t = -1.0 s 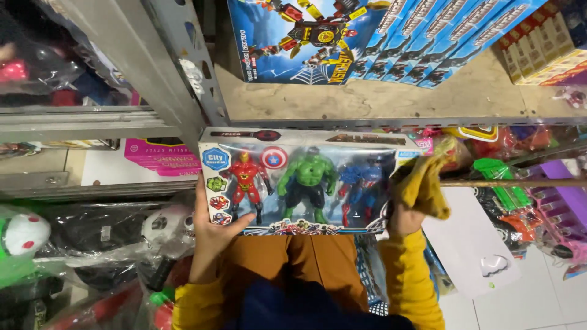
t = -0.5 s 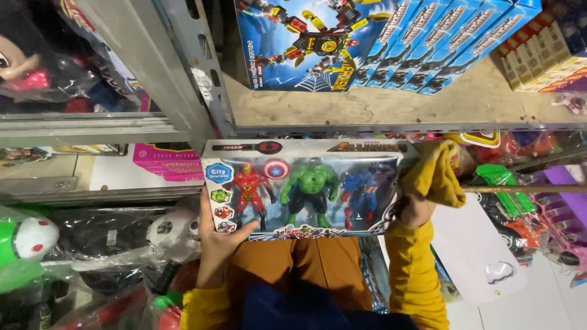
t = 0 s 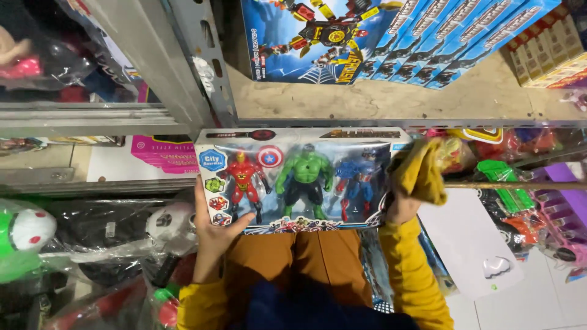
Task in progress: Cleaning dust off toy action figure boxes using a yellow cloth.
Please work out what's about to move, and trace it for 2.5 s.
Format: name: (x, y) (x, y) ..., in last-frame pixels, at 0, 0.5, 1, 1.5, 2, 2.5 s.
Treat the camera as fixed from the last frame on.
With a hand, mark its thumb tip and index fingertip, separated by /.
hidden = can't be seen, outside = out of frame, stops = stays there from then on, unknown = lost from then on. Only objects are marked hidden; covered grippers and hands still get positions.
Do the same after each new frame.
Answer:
yellow cloth: (420, 172) (412, 191) (413, 184) (417, 194) (413, 202) (432, 170)
right hand: (391, 181)/(405, 161) (383, 204)/(405, 177) (395, 194)/(410, 165) (392, 195)/(413, 170) (381, 207)/(406, 180) (408, 187)/(427, 151)

